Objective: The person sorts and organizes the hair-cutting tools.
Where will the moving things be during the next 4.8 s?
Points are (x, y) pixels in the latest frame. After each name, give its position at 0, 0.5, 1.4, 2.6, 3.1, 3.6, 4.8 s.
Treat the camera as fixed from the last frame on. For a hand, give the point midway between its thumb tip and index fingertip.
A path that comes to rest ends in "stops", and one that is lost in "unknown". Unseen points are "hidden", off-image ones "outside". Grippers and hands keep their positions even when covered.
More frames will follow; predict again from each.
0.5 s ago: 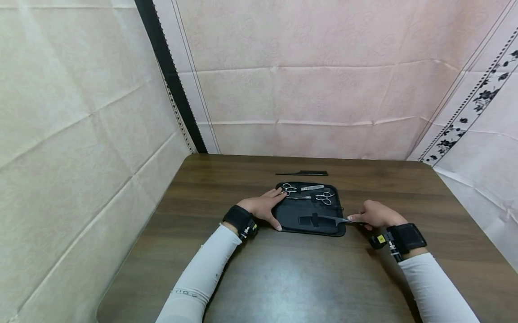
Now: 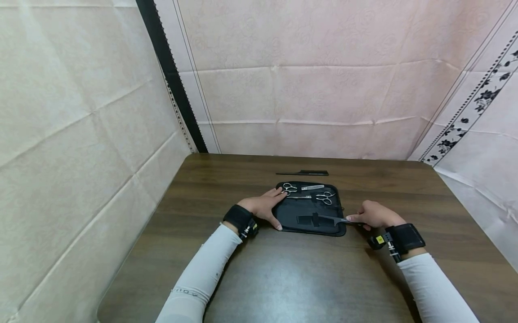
black cutting comb: (330, 221) (329, 221) (327, 221) (325, 222) (324, 221) (322, 221) (319, 221)
right hand: (352, 224) (351, 224) (349, 226) (347, 228) (345, 228) (342, 228) (339, 227)

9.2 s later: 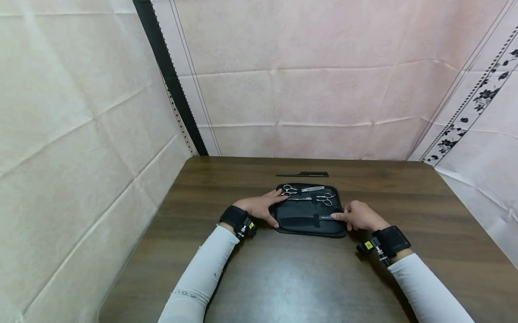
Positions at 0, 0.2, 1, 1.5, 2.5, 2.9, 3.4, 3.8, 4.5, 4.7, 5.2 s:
black tail comb: (304, 174) (304, 174) (304, 174) (304, 174) (304, 174) (304, 174) (304, 174) (304, 174) (304, 174) (296, 175) (289, 176)
right hand: (337, 220) (337, 220) (340, 223) (343, 222) (339, 222) (339, 221) (338, 222) (339, 221) (300, 179) (293, 175) (288, 175)

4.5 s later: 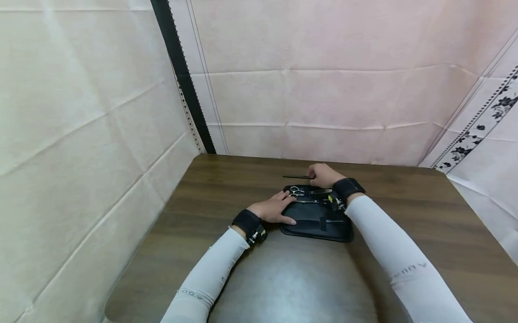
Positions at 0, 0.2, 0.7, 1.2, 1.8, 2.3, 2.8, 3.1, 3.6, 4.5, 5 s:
black tail comb: (310, 177) (304, 177) (297, 178) (297, 174) (304, 164) (321, 186) (350, 212) (361, 219) (370, 223) (365, 221) (365, 226)
right hand: (308, 181) (301, 176) (296, 177) (294, 174) (300, 165) (324, 182) (357, 206) (371, 214) (385, 219) (380, 222) (378, 228)

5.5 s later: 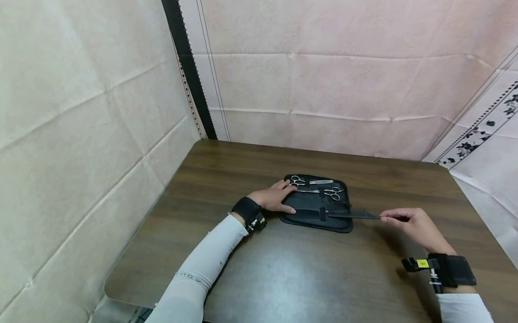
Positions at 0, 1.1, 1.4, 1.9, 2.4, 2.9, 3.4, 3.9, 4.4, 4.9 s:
black tail comb: (367, 215) (364, 208) (363, 208) (360, 207) (361, 218) (361, 229) (360, 231) (358, 230) stops
right hand: (379, 218) (371, 206) (370, 206) (368, 205) (370, 221) (370, 236) (369, 239) (367, 238) (364, 237) (361, 236)

